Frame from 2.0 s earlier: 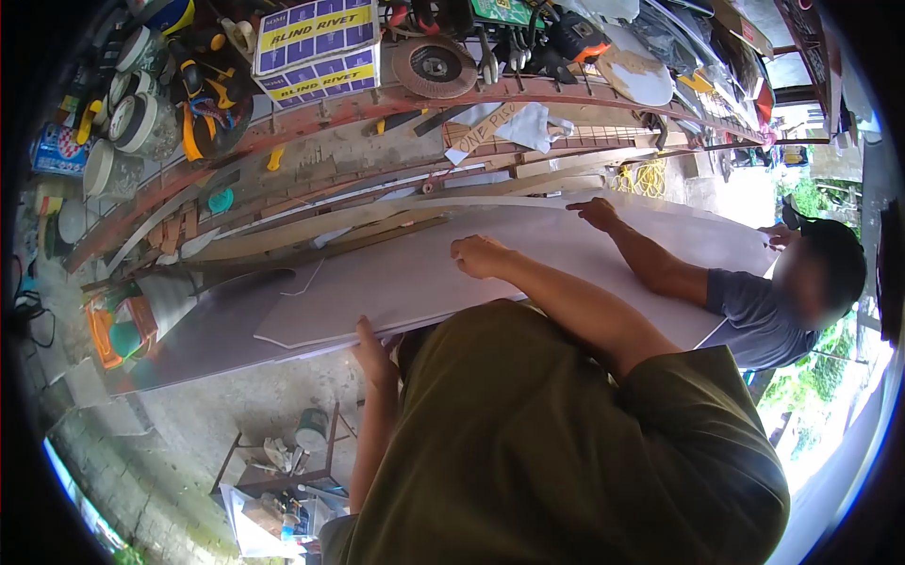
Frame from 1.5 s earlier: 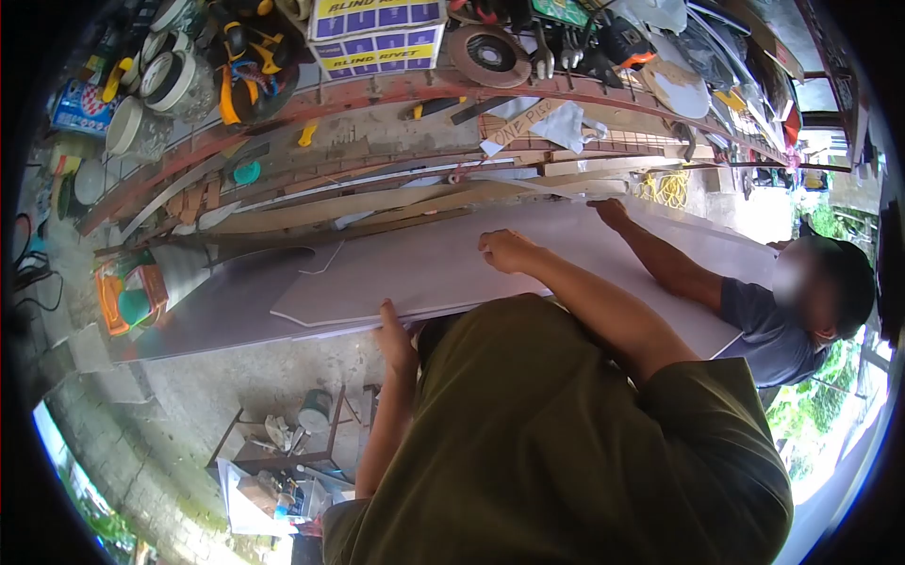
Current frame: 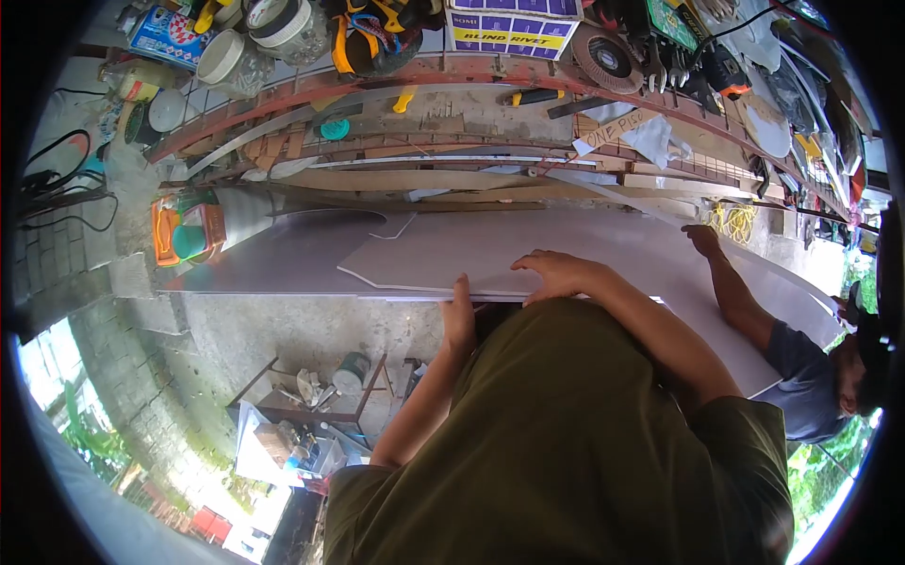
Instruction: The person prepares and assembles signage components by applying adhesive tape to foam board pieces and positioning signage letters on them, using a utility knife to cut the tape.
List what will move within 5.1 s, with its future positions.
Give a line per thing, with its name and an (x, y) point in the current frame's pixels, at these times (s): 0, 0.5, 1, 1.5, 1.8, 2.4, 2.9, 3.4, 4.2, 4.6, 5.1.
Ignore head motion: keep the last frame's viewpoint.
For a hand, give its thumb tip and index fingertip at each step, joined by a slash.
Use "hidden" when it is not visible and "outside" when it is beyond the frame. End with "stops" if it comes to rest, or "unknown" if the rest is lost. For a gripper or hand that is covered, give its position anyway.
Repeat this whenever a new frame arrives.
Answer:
stack of large pale foam boards: (502, 251) (534, 247) (507, 259) (474, 253) (460, 251) (461, 271) (458, 264) (458, 272) (495, 263) (496, 263) (489, 262)
long plain tan strip: (438, 205) (438, 205) (438, 205) (438, 205) (438, 205) (438, 205) (446, 182) (441, 183) (475, 185) (464, 158) (460, 147)
left hand: (463, 277)/(468, 276) (464, 279)/(475, 280) (444, 337)/(448, 321) (322, 235)/(320, 229) (326, 215)/(317, 206) (339, 203)/(327, 195) (339, 194)/(335, 195) (339, 213)/(340, 206) (310, 228)/(309, 213) (367, 178)/(362, 163) (401, 138)/(399, 134)
right hand: (529, 306)/(515, 268) (521, 303)/(497, 282) (517, 301)/(507, 287) (517, 300)/(510, 283) (521, 304)/(514, 286) (514, 333)/(524, 319) (509, 302)/(512, 299) (502, 327)/(513, 311) (508, 313)/(513, 298) stops

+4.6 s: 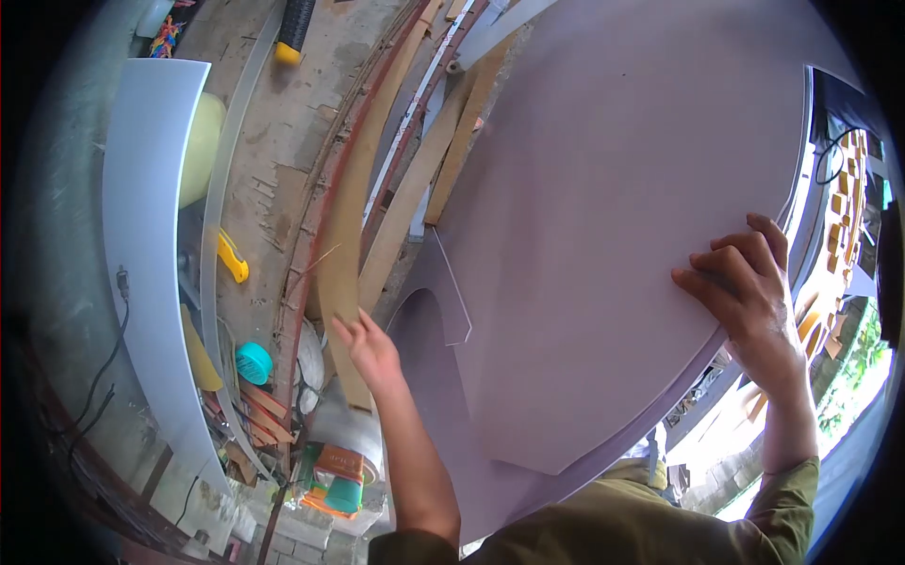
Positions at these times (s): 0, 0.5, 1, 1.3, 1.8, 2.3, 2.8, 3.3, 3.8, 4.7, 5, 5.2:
stack of large pale foam boards: (601, 247) (543, 226) (548, 265) (545, 258) (538, 219) (544, 187) (605, 119) (746, 83) (828, 94) (779, 110) (777, 104) (790, 95)
long plain tan strip: (351, 205) (356, 174) (360, 159) stops
wide tan strip with red markings: (410, 191) (410, 191) (410, 191) (367, 197) (402, 172) (408, 152) (403, 133) (419, 118) (442, 104) (459, 34) (439, 80) (469, 25)
left hand: (352, 323)/(331, 315) (321, 243)/(318, 239) (385, 307)/(361, 278) (390, 291)/(362, 264) (364, 296)/(362, 281) (377, 294)/(369, 284) (369, 297)/(365, 285) (376, 279)/(368, 273) (382, 267)/(374, 257) (390, 275)/(368, 252) (392, 250)/(385, 232) (382, 252)/(379, 232)
right hand: (698, 301)/(689, 273) (698, 307)/(690, 271) (734, 329)/(721, 290) (721, 345)/(713, 291) (691, 318)/(688, 278) (695, 301)/(688, 268) (700, 294)/(691, 271) (703, 302)/(692, 276) (709, 303)/(694, 276) (703, 298)/(691, 274) stops

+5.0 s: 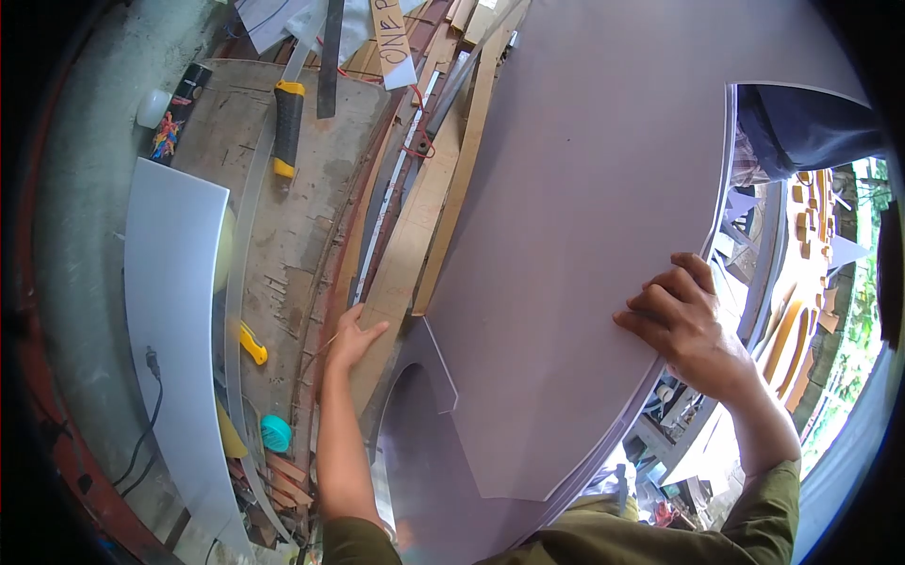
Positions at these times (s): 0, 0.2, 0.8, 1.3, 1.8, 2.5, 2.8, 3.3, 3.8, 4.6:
stack of large pale foam boards: (559, 268) (567, 262) (579, 259) (564, 264) (586, 306) (715, 228) stops
wide tan strip with red markings: (407, 247) (408, 239) (402, 224) (394, 237) (398, 221) (399, 241) (408, 220) (412, 229) (426, 237) (437, 248)
left hand: (386, 328)/(378, 313) (377, 331)/(373, 314) (385, 328)/(349, 302) (379, 351)/(336, 322) (380, 349)/(335, 321) (385, 355)/(339, 327) (381, 361)/(338, 335) (387, 372)/(339, 345) (391, 398)/(331, 362) (400, 444)/(325, 422)
right hand: (641, 334)/(626, 317) (643, 333)/(627, 316) (647, 333)/(627, 316) (648, 337)/(629, 319) (660, 345)/(643, 329) (643, 397)/(594, 344) (448, 151)/(460, 165) (435, 156)/(424, 162) (453, 157)/(440, 158) (511, 112)/(466, 112)

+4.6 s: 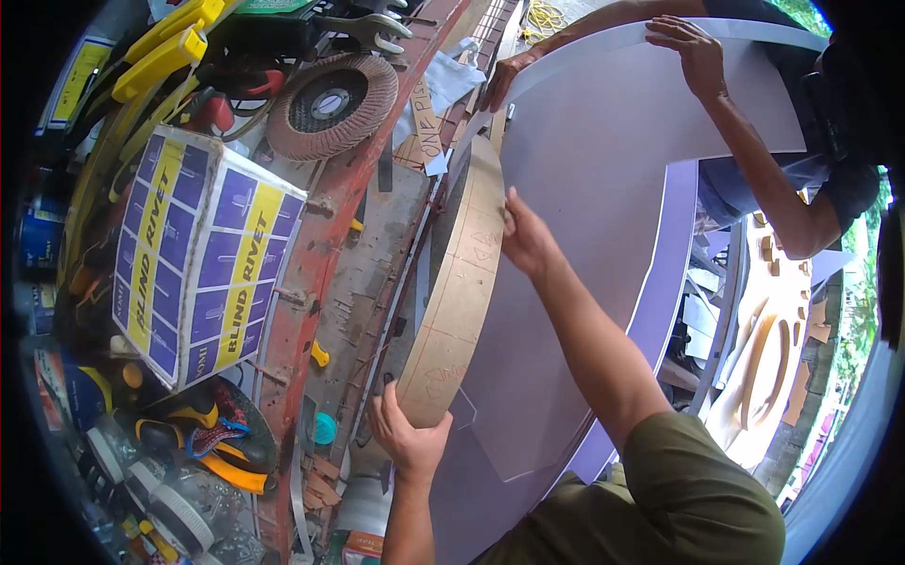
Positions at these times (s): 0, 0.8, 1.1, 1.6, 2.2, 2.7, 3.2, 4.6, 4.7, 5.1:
wide tan strip with red markings: (462, 282) (473, 285) (463, 284) (447, 283) (417, 296) (399, 305) (494, 267) (464, 225) (466, 226) (457, 211)
left hand: (439, 407)/(395, 381) (427, 453)/(377, 432) (418, 466)/(360, 447) (394, 488)/(331, 473) (389, 513)/(308, 492) (382, 502)/(310, 493) (442, 411)/(395, 391) (453, 293)/(421, 268) (453, 293)/(421, 269) (444, 281)/(413, 258)
right hand: (509, 195)/(481, 196) (524, 185)/(509, 182) (527, 184)/(516, 179) (542, 199)/(526, 186) (530, 216)/(505, 175) (547, 283)/(499, 143) (559, 138)/(539, 125) (495, 172)/(499, 158) (491, 172)/(494, 158) (479, 164)/(481, 150)

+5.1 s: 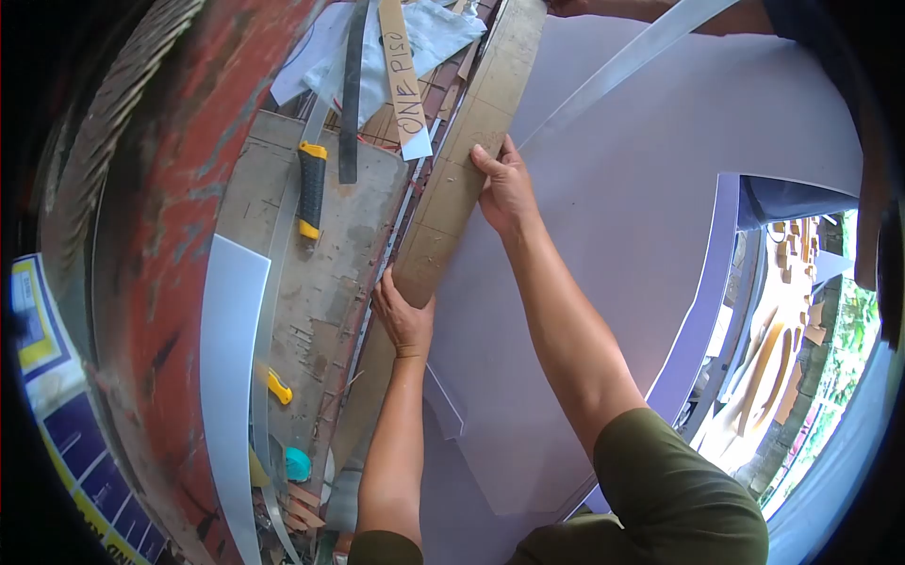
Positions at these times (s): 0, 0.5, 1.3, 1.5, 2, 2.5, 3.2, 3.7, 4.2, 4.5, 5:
stack of large pale foam boards: (594, 275) (594, 275) (594, 275) (594, 275) (594, 275) (594, 275) (594, 275) (594, 275) (542, 380) stops
wide tan strip with red markings: (445, 205) (412, 207) (386, 220) (384, 216) (373, 249) (362, 277) stops
left hand: (428, 291)/(388, 266) (418, 259)/(379, 236) (386, 243)/(367, 244) (395, 245)/(364, 241) (399, 250)/(359, 234) (368, 398)/(371, 399) (334, 391)/(340, 387) (389, 401)/(372, 394) (532, 496)/(495, 450) (575, 535)/(529, 475) (574, 539)/(540, 495)
right hand: (477, 146)/(480, 125) (442, 135)/(453, 124) (404, 128)/(405, 115) (411, 137)/(410, 131) (396, 233)/(401, 226) (392, 277)/(392, 261) (408, 308)/(410, 294) (434, 283)/(437, 268) (465, 276)/(462, 257) (509, 324)/(499, 298) (586, 391)/(574, 366)

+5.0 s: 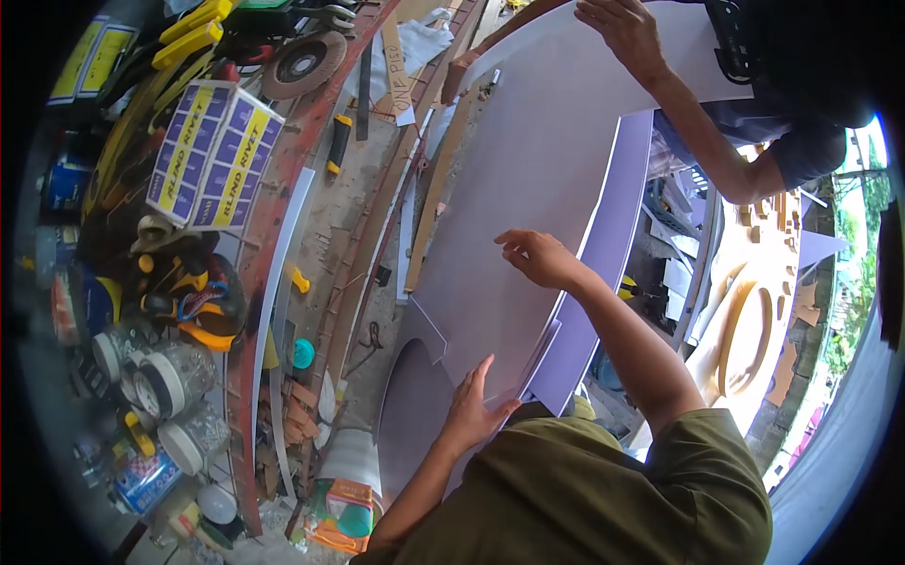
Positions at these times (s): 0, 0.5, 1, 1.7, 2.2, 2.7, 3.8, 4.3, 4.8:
stack of large pale foam boards: (502, 282) (491, 285) (486, 291) (479, 298) (487, 287) (489, 277) (486, 273) (492, 272) (492, 266)
right hand: (509, 254)/(502, 241) (518, 267)/(510, 255) (509, 272)/(500, 261) (503, 279)/(495, 268) (552, 254)/(544, 233) (585, 277)/(606, 268) (567, 287)/(562, 282) stops

